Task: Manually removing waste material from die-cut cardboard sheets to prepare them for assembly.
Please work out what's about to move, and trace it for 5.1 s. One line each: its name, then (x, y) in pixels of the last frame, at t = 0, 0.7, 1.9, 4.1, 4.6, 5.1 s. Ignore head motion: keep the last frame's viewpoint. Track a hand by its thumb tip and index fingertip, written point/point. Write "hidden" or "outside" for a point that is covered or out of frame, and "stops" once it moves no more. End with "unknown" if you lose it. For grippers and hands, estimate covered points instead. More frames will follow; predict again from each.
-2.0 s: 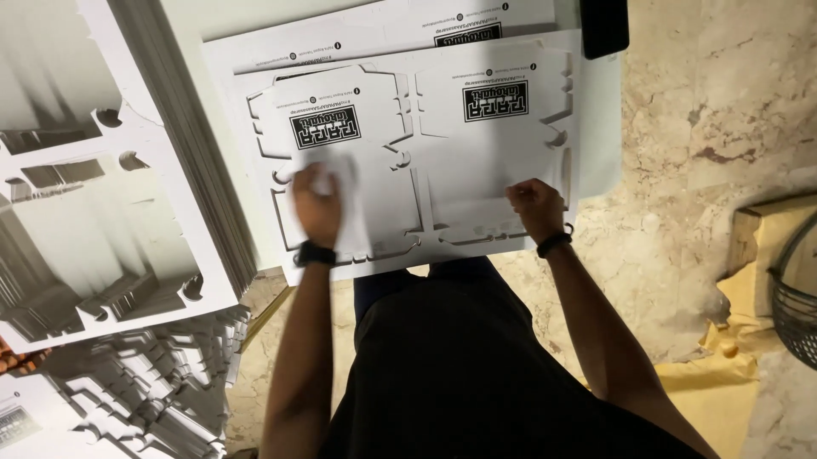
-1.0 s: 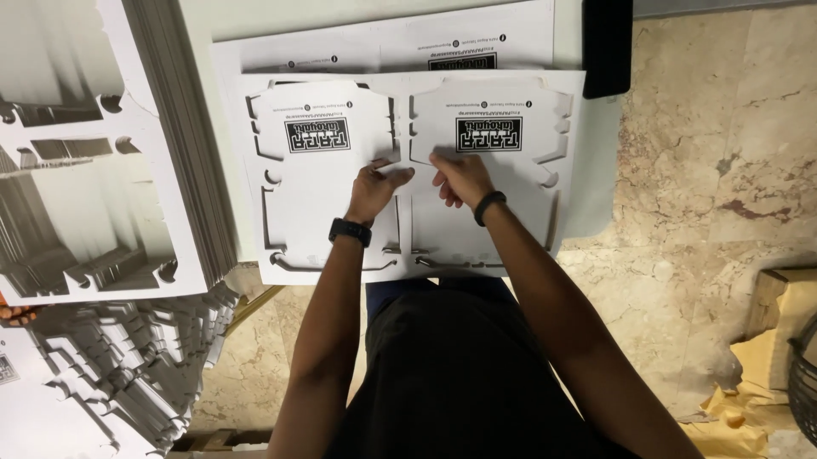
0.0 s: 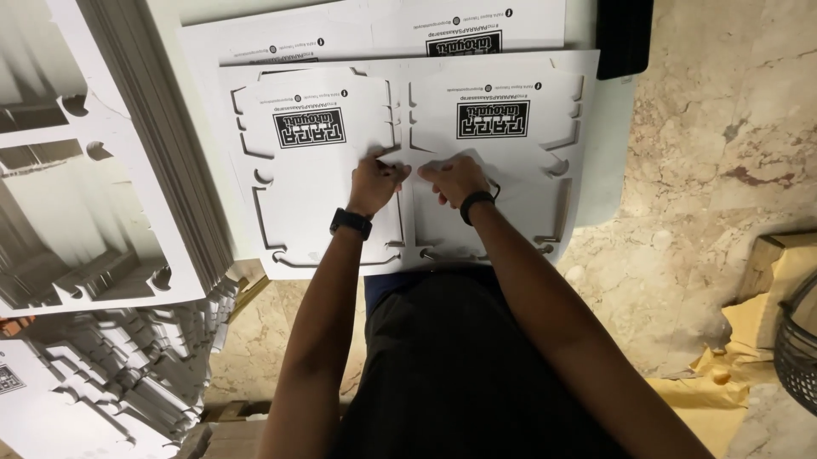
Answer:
stack of white die-cut cardboard sheets with black logos: (408, 167) (411, 161) (405, 162) (405, 124) (395, 143) (417, 132)
left hand: (411, 165)/(395, 154) (410, 172)/(390, 164) (411, 200)/(398, 171) (407, 171)/(378, 163) (404, 157)/(401, 151) (430, 174)/(415, 141)
right hand: (420, 170)/(433, 190) (424, 179)/(434, 197) (421, 168)/(435, 193) (429, 131)/(444, 143) unknown

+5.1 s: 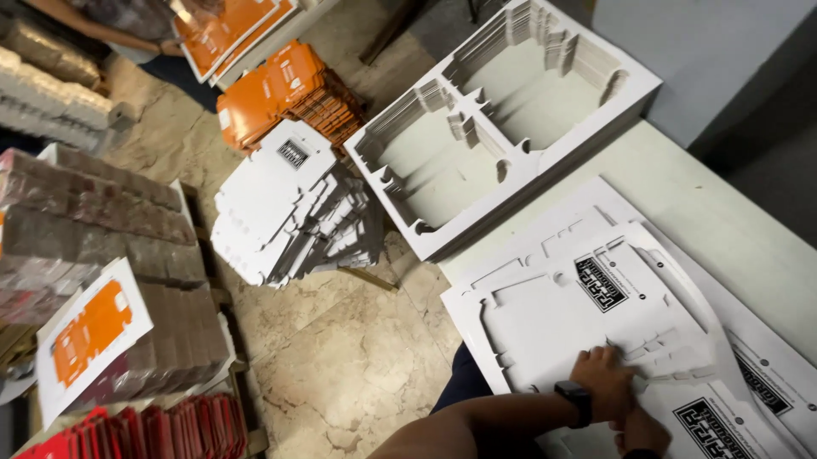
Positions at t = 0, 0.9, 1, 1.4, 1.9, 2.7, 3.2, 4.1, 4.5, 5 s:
stack of white die-cut cardboard sheets with black logos: (638, 377) (636, 376) (636, 377) (629, 389) (629, 393) (627, 391) (615, 386) (621, 392) stops
left hand: (627, 411)/(637, 381) (638, 395)/(610, 356) (634, 391)/(609, 362) (621, 404)/(615, 394) (616, 406)/(606, 381) (624, 395)/(608, 381) (606, 387)/(587, 387) (599, 389)/(585, 387) (624, 398)/(599, 385) (629, 400)/(612, 381)
right hand: (622, 392)/(614, 420) (620, 388)/(614, 408) (619, 386)/(614, 418) (609, 412)/(616, 409) (629, 408)/(613, 421) (629, 400)/(614, 416) (630, 400)/(615, 415) (632, 415)/(617, 416) (634, 408)/(619, 418) (602, 409)/(602, 430)

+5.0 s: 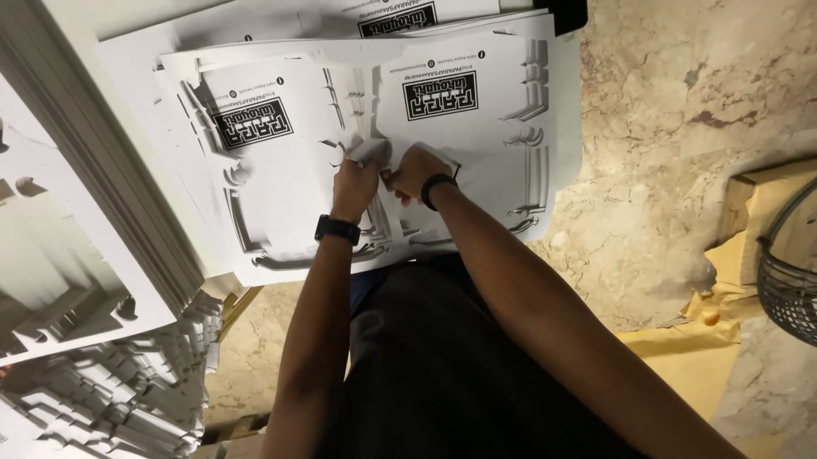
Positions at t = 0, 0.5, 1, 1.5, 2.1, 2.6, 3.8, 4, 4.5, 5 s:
left hand: (379, 153)/(366, 150) (382, 157)/(375, 157) (377, 166)/(377, 176) (380, 176)/(387, 198) (318, 152)/(312, 149) (221, 155)/(218, 121) (205, 204)/(202, 158) (212, 205)/(209, 157) (263, 205)/(271, 161) (226, 175)/(216, 134)
right hand: (379, 186)/(397, 196) (386, 178)/(394, 192) (385, 183)/(394, 191) (394, 196)/(396, 184) (522, 206)/(530, 196) (499, 240)/(508, 230) (515, 192)/(536, 136) (520, 187)/(539, 137) (529, 182)/(544, 145) (537, 183)/(546, 142)

